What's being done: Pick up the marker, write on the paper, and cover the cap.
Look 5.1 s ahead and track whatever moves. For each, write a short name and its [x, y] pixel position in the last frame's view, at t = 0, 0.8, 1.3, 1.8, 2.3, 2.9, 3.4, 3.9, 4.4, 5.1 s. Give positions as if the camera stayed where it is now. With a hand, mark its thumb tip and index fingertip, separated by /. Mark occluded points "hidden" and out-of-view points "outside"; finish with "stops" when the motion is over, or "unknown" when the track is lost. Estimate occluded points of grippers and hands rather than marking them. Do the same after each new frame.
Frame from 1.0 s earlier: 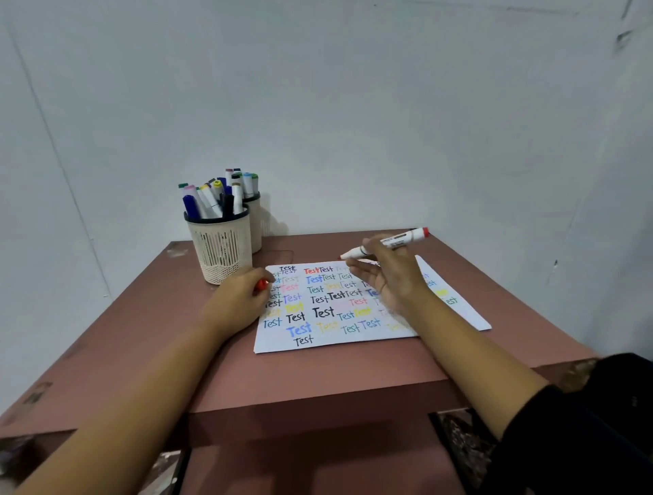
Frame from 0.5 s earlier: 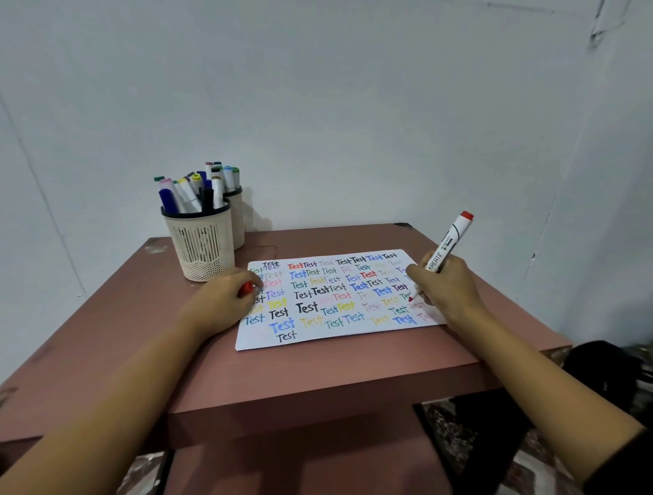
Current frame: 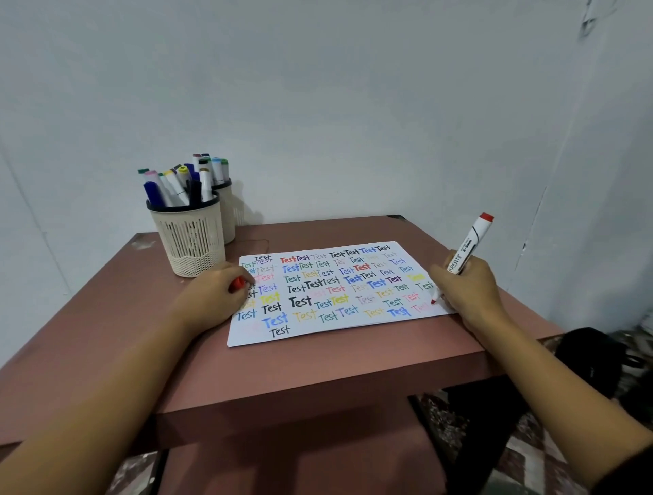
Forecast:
white marker with red end: [463, 255] [469, 257] [472, 256] [469, 257] [472, 256] [490, 254] [402, 227] [311, 228] [296, 243] [272, 233]
red marker cap: [238, 284] [239, 285] [240, 283] [240, 283] [242, 282] [236, 271] [250, 265] [251, 269] [254, 266] [223, 234]
left hand: [246, 282]/[255, 278] [246, 283]/[255, 280] [247, 283]/[256, 280] [247, 284]/[256, 281] [248, 284]/[256, 279] [247, 267]/[248, 264] [256, 267]/[253, 265] [254, 266]/[254, 264] [261, 263]/[266, 261] [239, 234]/[242, 234]
right hand: [435, 270]/[447, 277] [443, 271]/[458, 278] [447, 269]/[463, 278] [445, 271]/[461, 280] [450, 269]/[463, 275] [453, 246]/[465, 268] [388, 206]/[387, 243] [286, 224]/[284, 247] [265, 239]/[271, 256] [312, 212]/[300, 237]

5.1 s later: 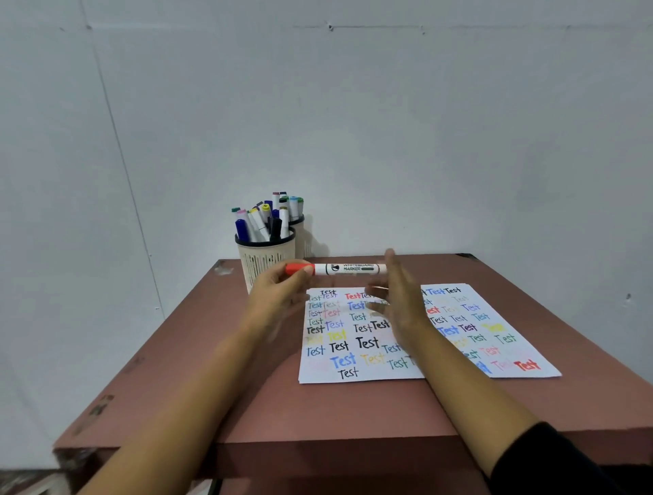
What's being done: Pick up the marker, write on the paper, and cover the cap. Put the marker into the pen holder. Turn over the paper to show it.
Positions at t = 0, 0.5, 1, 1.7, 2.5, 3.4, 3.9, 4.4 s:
white marker with red end: [343, 269] [269, 191] [265, 233] [260, 243] stops
red marker cap: [299, 269] [242, 147] [261, 203] [257, 229] stops
paper with colorful Test words: [424, 328] [424, 328] [424, 328] [424, 328] [418, 345] [450, 251] [432, 275] [426, 315]
left hand: [313, 270]/[316, 270] [252, 153]/[241, 134] [266, 207]/[262, 198] [298, 280]/[301, 292] [313, 304]/[311, 303] [323, 252]/[328, 244] [320, 269]/[325, 267] [320, 293]/[311, 291]
right hand: [383, 252]/[369, 275] [366, 292]/[367, 302] [364, 291]/[364, 300] [433, 293]/[434, 300] [495, 312]/[493, 317] [507, 255]/[506, 252] [512, 256]/[501, 250] [484, 295]/[484, 297]

